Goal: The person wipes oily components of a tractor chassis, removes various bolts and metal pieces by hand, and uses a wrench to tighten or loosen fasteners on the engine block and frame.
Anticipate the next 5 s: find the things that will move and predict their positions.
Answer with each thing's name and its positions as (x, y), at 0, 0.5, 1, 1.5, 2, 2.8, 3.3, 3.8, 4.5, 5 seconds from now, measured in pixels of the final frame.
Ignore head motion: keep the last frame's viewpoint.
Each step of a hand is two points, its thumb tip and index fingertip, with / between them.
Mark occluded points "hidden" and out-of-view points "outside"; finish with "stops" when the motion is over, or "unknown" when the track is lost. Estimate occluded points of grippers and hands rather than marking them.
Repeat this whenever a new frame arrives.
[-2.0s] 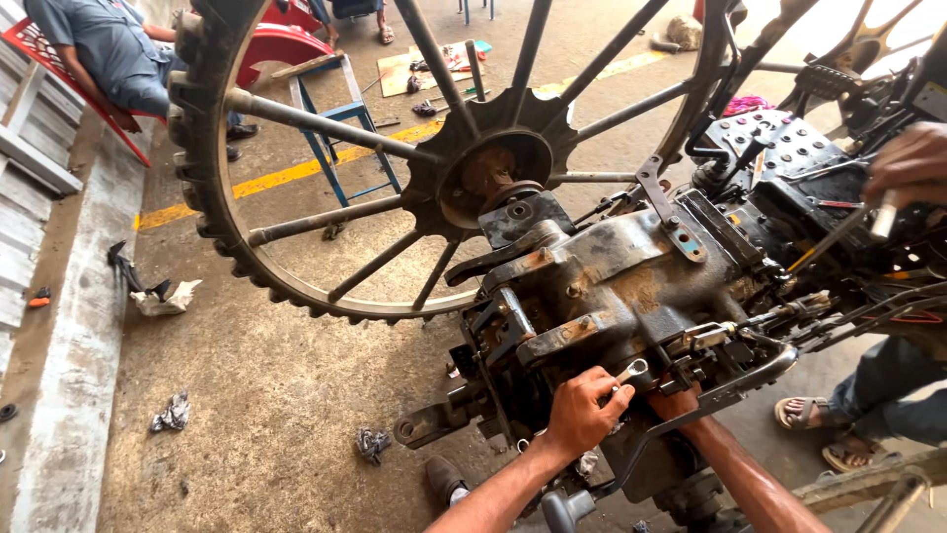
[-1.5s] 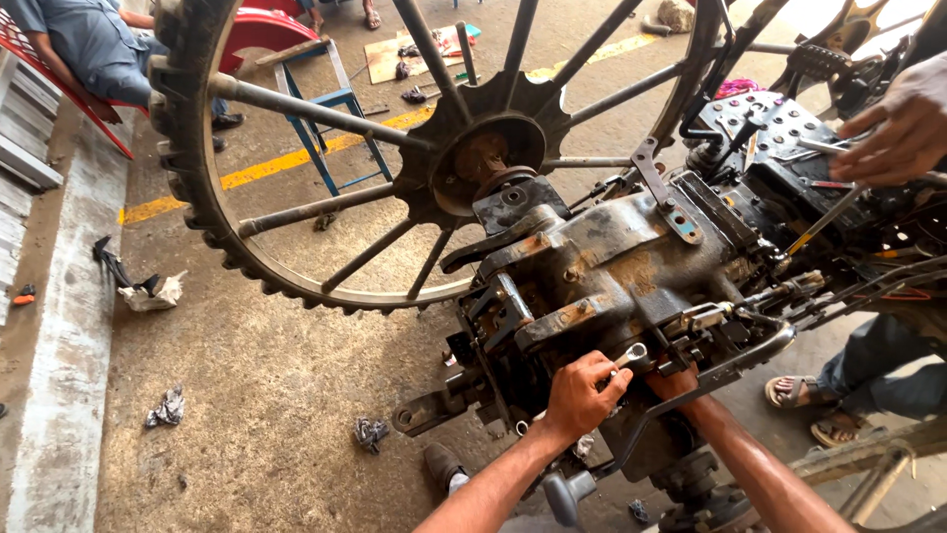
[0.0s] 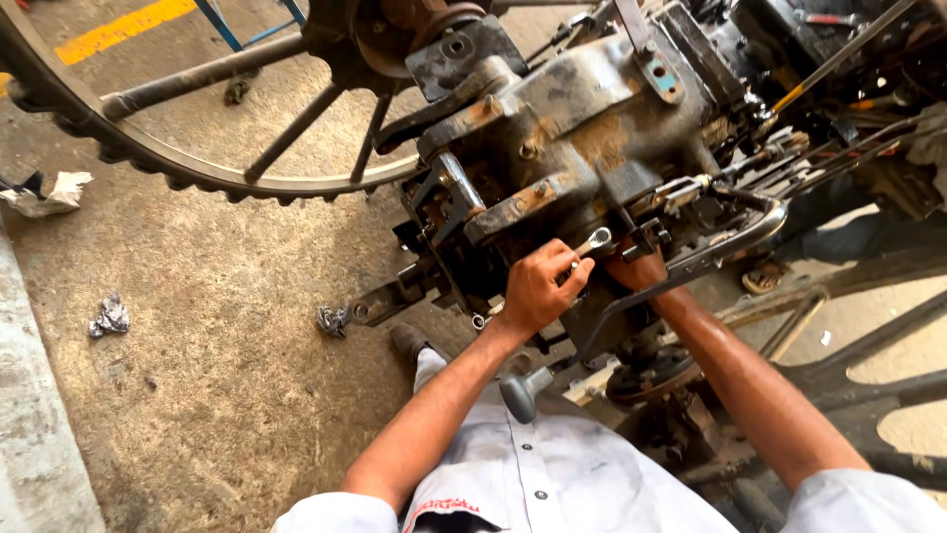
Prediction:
silver ring wrench with crumpled rag: (545, 277) (544, 276) (547, 274) (547, 275) (548, 274) (546, 278) (545, 279) (544, 279) (541, 278) (463, 328)
left hand: (589, 262)/(579, 266) (589, 260)/(580, 261) (590, 258)/(580, 262) (592, 257)/(581, 263) (592, 258)/(583, 263) (590, 264)/(579, 267) (588, 264)/(578, 267) (588, 262)/(579, 267) (583, 260)/(574, 273) (479, 302)/(487, 327)

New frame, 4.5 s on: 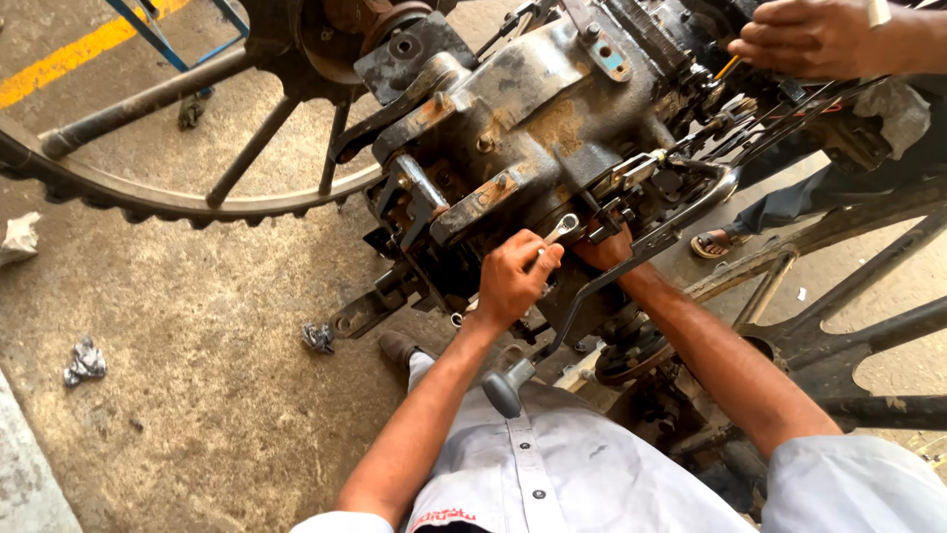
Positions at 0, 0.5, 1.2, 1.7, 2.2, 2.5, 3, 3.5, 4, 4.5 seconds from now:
silver ring wrench with crumpled rag: (516, 268) (439, 323) (359, 330) (342, 302) (327, 300) (313, 297) (290, 287) (299, 275) (312, 231) (252, 162)
left hand: (557, 248)/(550, 261) (454, 296)/(464, 321) (388, 280)/(421, 298) (379, 261)/(405, 272) (360, 264)/(381, 281) (347, 261)/(367, 278) (320, 250)/(341, 265) (334, 237)/(352, 254) (346, 195)/(362, 214) (285, 132)/(300, 153)
right hand: (572, 239)/(580, 215) (572, 239)/(589, 207) (430, 334)/(433, 325) (450, 270)/(465, 259) (536, 248)/(538, 248) (536, 254)/(537, 255) (540, 258)/(539, 258) (534, 252)/(530, 250) (395, 264)/(406, 267) (432, 129)/(449, 116)

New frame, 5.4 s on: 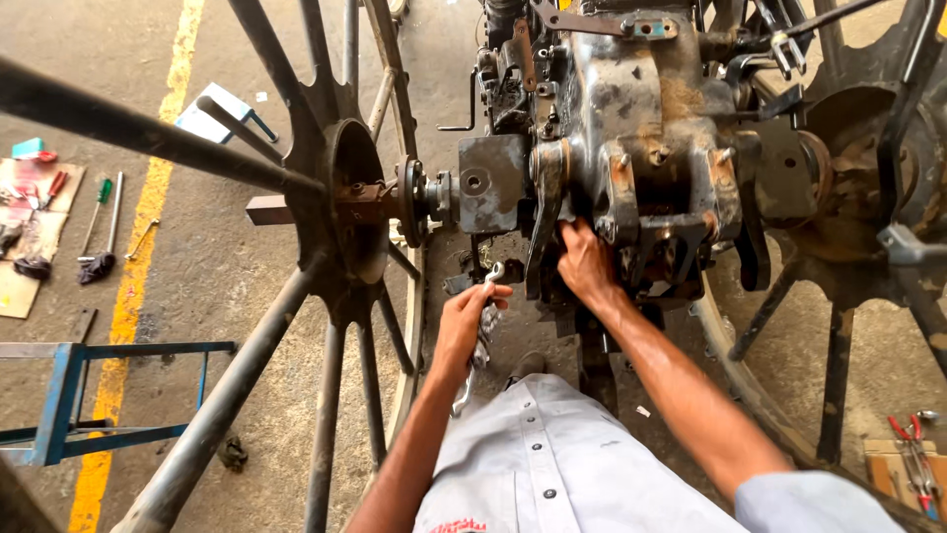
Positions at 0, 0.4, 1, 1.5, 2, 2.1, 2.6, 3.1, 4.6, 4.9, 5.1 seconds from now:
silver ring wrench with crumpled rag: (479, 338) (495, 246) (504, 166) (507, 162) (493, 155) (490, 155) (492, 148) stops
small metal bolt: hidden hidden hidden (559, 225) (561, 97) (553, 91) hidden hidden hidden hidden hidden
left hand: (487, 287)/(505, 293) (503, 199)/(521, 209) (529, 130)/(541, 147) (532, 131)/(543, 147) (509, 127)/(525, 139) (506, 127)/(523, 139) (505, 122)/(521, 138) (498, 118)/(515, 134) stops
right hand: (576, 250)/(567, 230) (583, 264)/(573, 240) (566, 263)/(575, 251) (554, 229)/(571, 219) (566, 100)/(566, 94) (562, 92)/(558, 91) (542, 130)/(537, 122) (539, 175)/(537, 173) (540, 181)/(536, 176) stops

